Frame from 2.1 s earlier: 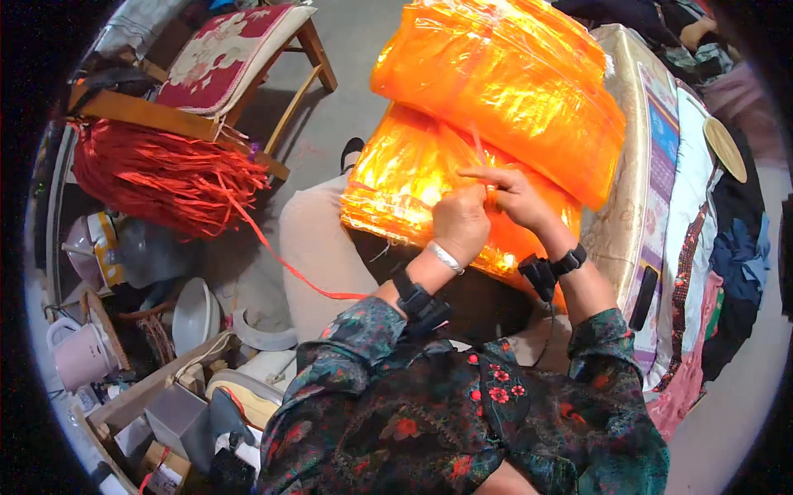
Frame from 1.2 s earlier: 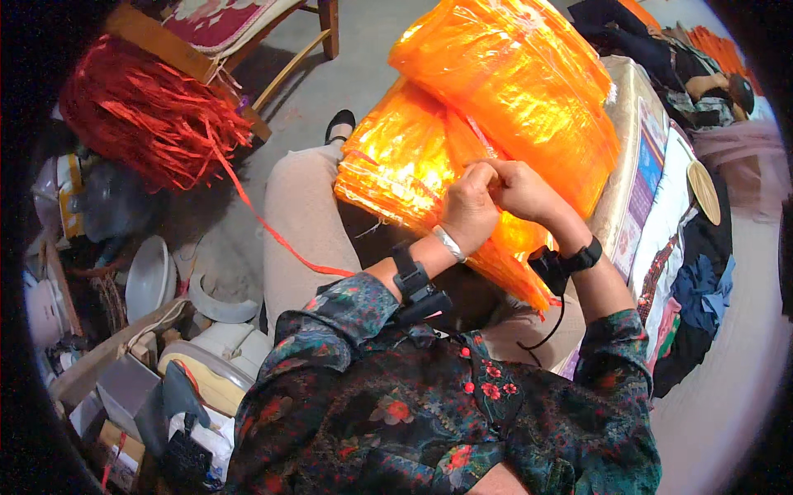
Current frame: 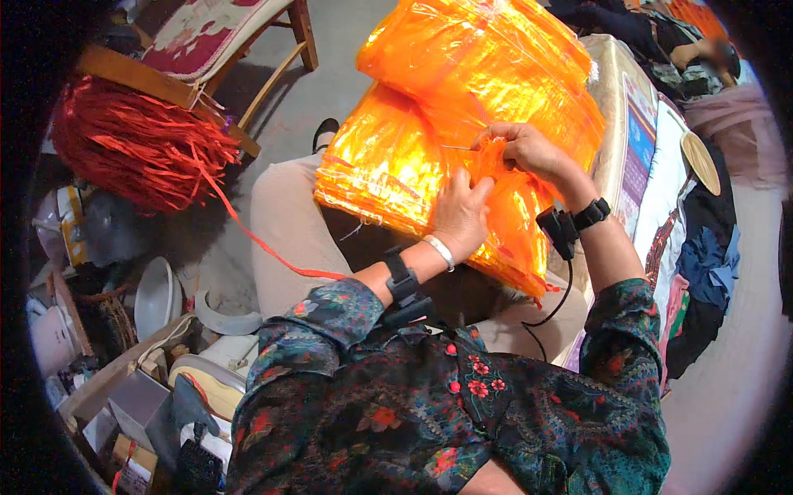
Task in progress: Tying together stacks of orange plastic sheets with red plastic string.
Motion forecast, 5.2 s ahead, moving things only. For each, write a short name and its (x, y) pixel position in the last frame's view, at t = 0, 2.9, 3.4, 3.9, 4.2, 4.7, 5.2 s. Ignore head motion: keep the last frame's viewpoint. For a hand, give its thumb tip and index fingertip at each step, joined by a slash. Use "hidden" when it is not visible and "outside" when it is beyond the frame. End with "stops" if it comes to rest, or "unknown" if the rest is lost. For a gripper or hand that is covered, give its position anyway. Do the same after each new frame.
orange mesh plastic bag: (468, 179) (457, 187) (447, 172) (444, 180) (438, 177) (452, 174) (449, 177)
red plastic string: hidden (485, 182) (485, 182) (485, 182) (467, 183) (453, 185) (460, 289)
left hand: (480, 200)/(483, 188) (465, 189)/(471, 179) (455, 184)/(451, 180) (447, 188)/(446, 184) (457, 176)/(459, 170) (455, 174)/(455, 168) (451, 172)/(447, 166)

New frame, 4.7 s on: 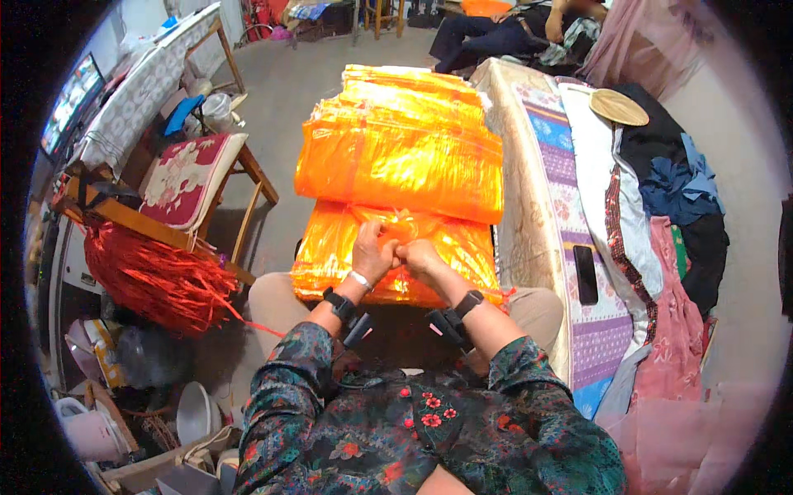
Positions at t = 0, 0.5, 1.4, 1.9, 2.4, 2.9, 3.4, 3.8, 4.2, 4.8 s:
red plastic string: (394, 247) (424, 322) (506, 255) (435, 285) (410, 316) (425, 296) (414, 330) (420, 325) (426, 344) (394, 303)
long metal needle: hidden hidden (578, 263) (463, 234) (459, 239) (454, 245) (449, 261) (448, 260) hidden hidden
left hand: (389, 238)/(387, 234) (389, 238)/(383, 235) (447, 257)/(436, 270) (422, 302)/(418, 315) (407, 253)/(417, 269) (422, 285)/(426, 296) (421, 292)/(433, 299) (420, 297)/(431, 299) (411, 310)/(416, 314) (399, 327)/(402, 331)
right hand: (395, 247)/(393, 256) (460, 371)/(463, 376) (589, 269)/(584, 266) (456, 248)/(446, 254) (404, 342)/(404, 353) (441, 260)/(442, 256) (427, 283)/(427, 277) (420, 278)/(421, 274) (422, 291)/(419, 289) (401, 310)/(401, 306)

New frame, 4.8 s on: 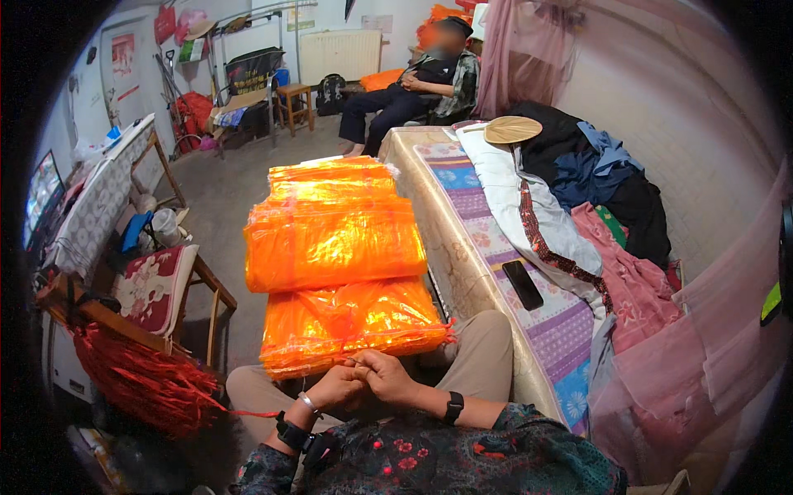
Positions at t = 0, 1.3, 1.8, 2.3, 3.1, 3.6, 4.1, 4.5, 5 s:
orange mesh plastic bag: (353, 322) (353, 322) (353, 322) (353, 322) (338, 321) (346, 319) (337, 320) (334, 323) (332, 325)
red plastic string: (352, 364) (361, 384) (370, 382) (376, 368) (377, 344) (397, 344) (233, 347) (231, 356) (235, 353)
long metal needle: hidden (371, 337) (373, 337) (397, 327) (380, 290) (372, 271) (373, 279) (360, 282) (343, 287)
left hand: (364, 383)/(368, 387) (353, 359)/(349, 355) (358, 364)/(350, 364) (365, 355)/(363, 370) (327, 309)/(332, 314) (339, 309)/(329, 312) (192, 354)/(196, 361) (285, 336)/(276, 335) (286, 324)/(283, 322)
right hand: (359, 367)/(359, 365) (357, 353)/(360, 362) (363, 351)/(366, 357) (382, 338)/(384, 343) (343, 310)/(350, 308) (369, 280)/(375, 287) (375, 281)/(370, 289) (370, 291)/(367, 289) (347, 306)/(350, 295)

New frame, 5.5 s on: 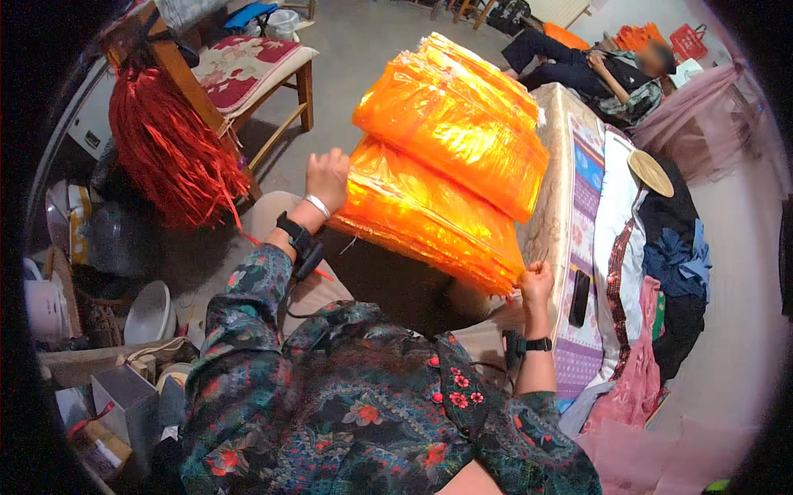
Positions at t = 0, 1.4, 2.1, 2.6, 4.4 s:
red plastic string: (250, 239) (272, 243) (328, 224) (324, 225) (536, 272)
long metal needle: hidden hidden (455, 226) (435, 245) (540, 263)
left hand: (340, 169)/(341, 165) (368, 247)/(368, 253) (435, 241)/(438, 243) (436, 232)/(439, 235) (462, 131)/(468, 118)
right hand: (527, 268)/(529, 268) (473, 251)/(464, 247) (446, 243)/(440, 244) (432, 256)/(424, 250) (535, 282)/(532, 276)

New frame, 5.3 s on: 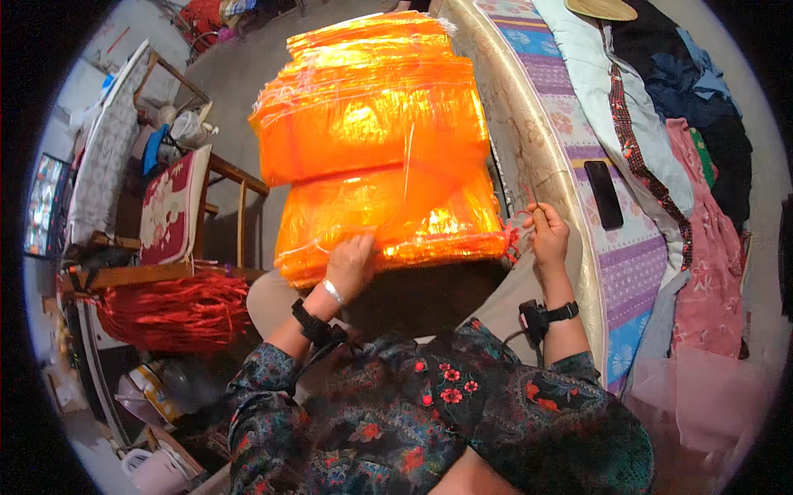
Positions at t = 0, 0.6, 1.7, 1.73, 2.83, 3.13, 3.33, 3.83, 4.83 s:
orange mesh plastic bag: (390, 204) (373, 229) (382, 228) (383, 227) (388, 222) (381, 221) (374, 222) (362, 222) (334, 225)
red plastic string: (530, 204) hidden (487, 269) (487, 269) (492, 272) (504, 271) (499, 270) (491, 261) hidden
long metal needle: (528, 192) hidden (487, 209) (486, 211) (460, 211) (428, 197) (438, 206) (401, 206) (367, 216)
left hand: (373, 253)/(374, 239) (423, 256)/(425, 236) (357, 259)/(354, 256) (375, 254)/(372, 251) (439, 213)/(439, 210) (440, 224)/(436, 222) (407, 237)/(407, 233) (383, 237)/(379, 228) (374, 213)/(373, 210)
right hand: (537, 211)/(529, 208) (450, 213)/(455, 196) (498, 229)/(504, 227) (495, 227)/(503, 229) (484, 216)/(471, 201) (455, 209)/(441, 195) (470, 215)/(452, 206) (440, 209)/(415, 201) (375, 206)/(360, 206)

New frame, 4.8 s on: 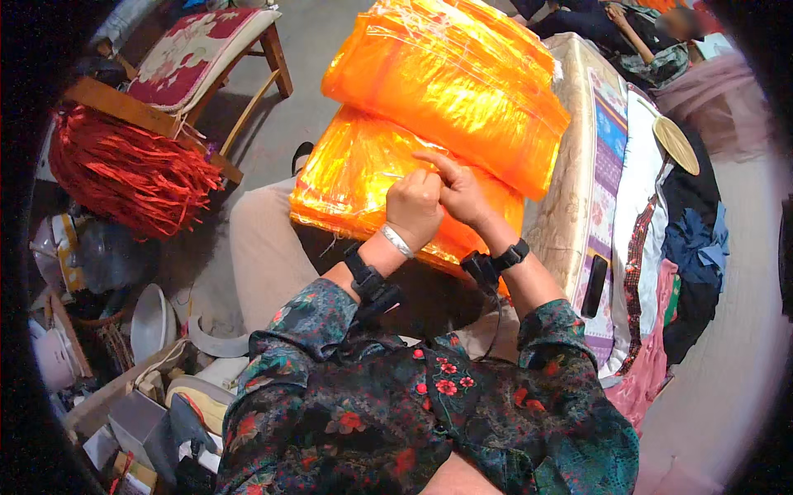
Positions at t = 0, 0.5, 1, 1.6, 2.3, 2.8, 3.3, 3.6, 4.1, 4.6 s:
orange mesh plastic bag: (403, 183) (404, 188) (404, 188) (405, 188) (404, 190) (410, 188) (410, 188) (405, 183) (419, 189) (412, 189)
long metal needle: (417, 188) (398, 182) (413, 189) (401, 184) (410, 169) (416, 159) (414, 186) (422, 181) (436, 173) (436, 162)
left hand: (432, 192)/(434, 189) (350, 193)/(358, 180) (399, 197)/(396, 167) (384, 192)/(381, 173) (420, 189)/(424, 193) (424, 195)/(411, 182) (384, 196)/(385, 176) (430, 190)/(431, 174) (415, 196)/(408, 185) (435, 187)/(431, 178)
right hand: (433, 184)/(419, 175) (436, 185)/(429, 189) (438, 191)/(418, 183) (436, 185)/(433, 189) (428, 195)/(404, 163) (450, 167)/(432, 156) (453, 176)/(437, 175) (447, 187)/(421, 171) (466, 158)/(457, 160) (455, 177)/(437, 168)

